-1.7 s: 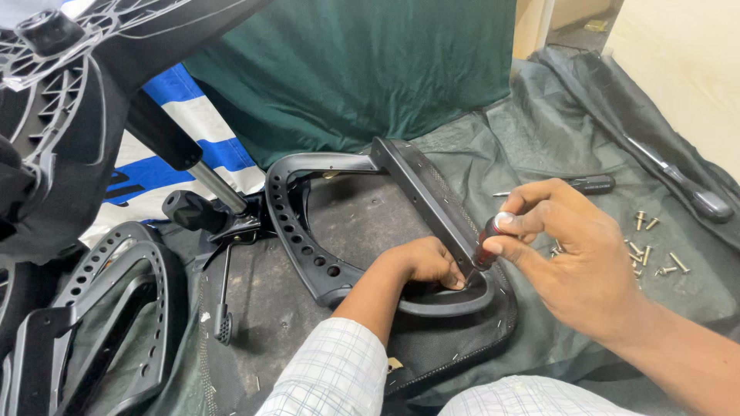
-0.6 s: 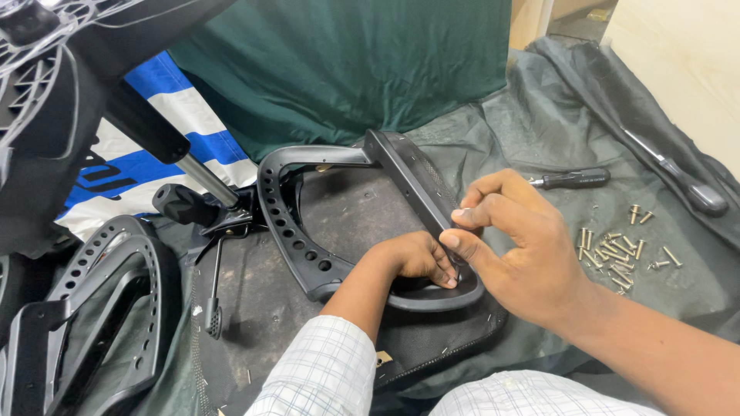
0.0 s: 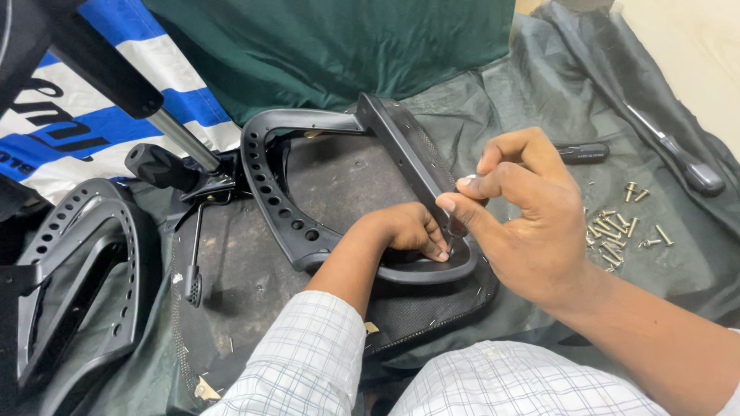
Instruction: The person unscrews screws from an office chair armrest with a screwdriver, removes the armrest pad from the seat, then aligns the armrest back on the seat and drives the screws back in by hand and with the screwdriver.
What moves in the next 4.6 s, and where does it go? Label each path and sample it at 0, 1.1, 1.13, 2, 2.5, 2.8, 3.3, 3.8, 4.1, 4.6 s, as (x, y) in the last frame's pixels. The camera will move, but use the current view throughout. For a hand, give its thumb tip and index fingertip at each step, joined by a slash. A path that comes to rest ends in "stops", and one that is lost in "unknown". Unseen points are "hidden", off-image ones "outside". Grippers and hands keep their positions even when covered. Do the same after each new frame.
red and black screwdriver: (457, 222) (440, 225) (440, 229) (448, 236) (454, 231) (459, 231) (454, 231) stops
left hand: (442, 262)/(442, 252) (441, 265)/(443, 253) (440, 265)/(442, 253) (438, 251)/(442, 249) (443, 245)/(444, 249) (434, 260)/(442, 252) stops
right hand: (450, 204)/(471, 194) (451, 213)/(459, 196) (450, 217)/(460, 198) (452, 225)/(461, 206) (466, 223)/(463, 203) (456, 232)/(470, 208) (452, 252)/(461, 207) (459, 226)/(455, 196) (446, 246)/(462, 209) (459, 230)/(467, 198)

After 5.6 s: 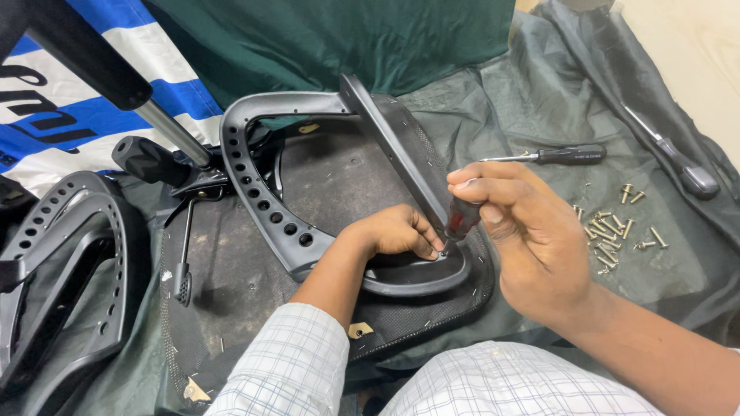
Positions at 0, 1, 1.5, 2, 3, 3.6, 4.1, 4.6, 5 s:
red and black screwdriver: (459, 224) (473, 219) (461, 223) (476, 220) (534, 298) hidden hidden hidden (463, 256)
right hand: (483, 211)/(465, 196) (504, 210)/(498, 189) (475, 229)/(480, 193) (491, 216)/(505, 182) (476, 229)/(463, 223) (453, 259)/(452, 250) stops

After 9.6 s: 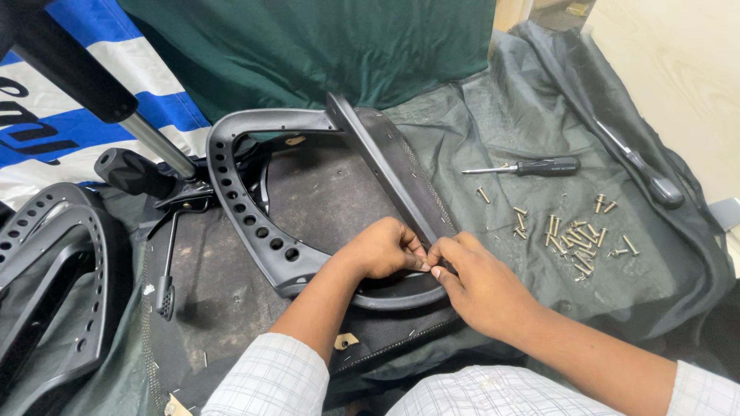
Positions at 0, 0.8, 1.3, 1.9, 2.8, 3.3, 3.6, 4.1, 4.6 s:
red and black screwdriver: hidden hidden hidden hidden (451, 268) (453, 268) (453, 268) (459, 269) (533, 269)
small metal screw: hidden hidden hidden hidden hidden hidden hidden (430, 271) (488, 234)
left hand: (426, 271)/(418, 265) (422, 268)/(416, 265) (424, 272)/(419, 265) (422, 273)/(419, 267) (425, 277)/(422, 268) (426, 277)/(420, 269) (417, 271)/(417, 273) (411, 261)/(417, 262) (488, 230)/(469, 220)
right hand: (435, 271)/(433, 260) (435, 271)/(434, 262) (437, 274)/(433, 263) (434, 274)/(431, 264) (439, 273)/(438, 264) (442, 275)/(443, 267) (441, 277)/(441, 267) (443, 279)/(439, 263) (489, 242)/(482, 235)

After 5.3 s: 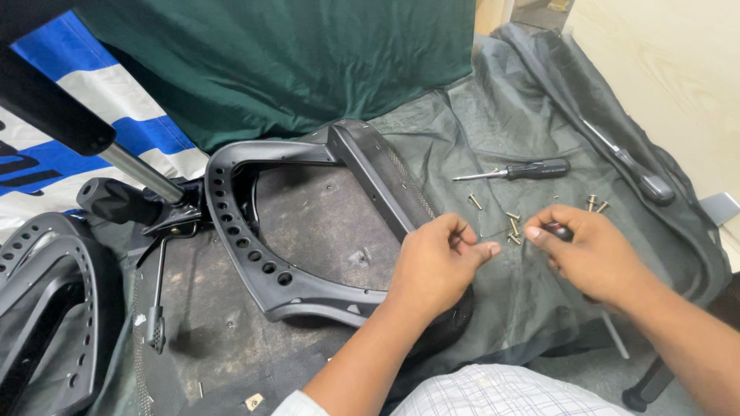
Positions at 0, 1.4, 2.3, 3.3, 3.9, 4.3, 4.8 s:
red and black screwdriver: (584, 281) (525, 311) (496, 190) (340, 255) (372, 257) (392, 250) (414, 239)
black plastic loop armrest: (328, 233) (336, 233) (382, 164) (362, 203) (363, 213) (364, 214) (367, 208)
left hand: (495, 252)/(463, 250) (414, 327)/(414, 299) (486, 278)/(471, 218) (300, 319)/(311, 275) (332, 262)/(331, 260) (352, 271)/(341, 274) (367, 257)/(360, 251)
right hand: (526, 232)/(527, 237) (461, 259)/(460, 266) (462, 165)/(425, 150) (315, 279)/(315, 259) (348, 272)/(349, 257) (367, 263)/(365, 238) (383, 249)/(392, 211)

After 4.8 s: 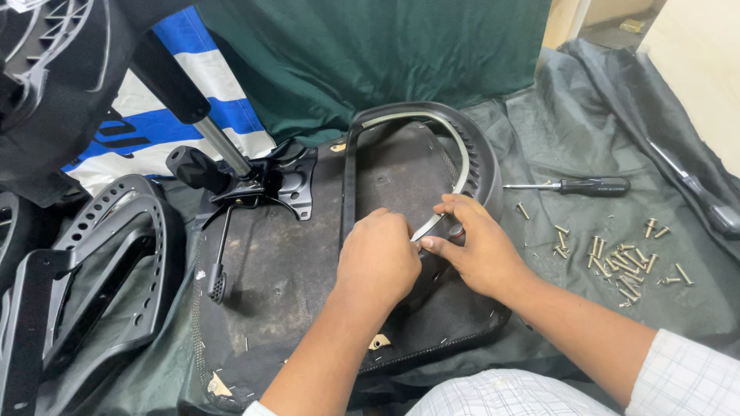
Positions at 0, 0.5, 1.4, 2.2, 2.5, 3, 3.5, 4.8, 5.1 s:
red and black screwdriver: (459, 237) (496, 275) (499, 268) (501, 269) (496, 265) (493, 266) (493, 265) (518, 261) (531, 217)
curved light grey trim strip: (462, 150) (464, 153) (466, 150) (466, 149) (465, 148) (465, 149) (467, 149) (479, 154) (477, 141)
left hand: (413, 247)/(406, 242) (429, 235)/(417, 227) (441, 238)/(430, 222) (446, 232)/(423, 221) (442, 233)/(434, 218) (439, 239)/(425, 220) (443, 246)/(429, 221) (439, 238)/(430, 227) (440, 237)/(435, 223)
right hand: (428, 243)/(440, 209) (441, 243)/(453, 217) (445, 245)/(457, 215) (443, 244)/(458, 218) (443, 247)/(456, 217) (442, 246)/(457, 218) (442, 248)/(457, 218) (473, 205)/(479, 194) (458, 177)/(476, 152)

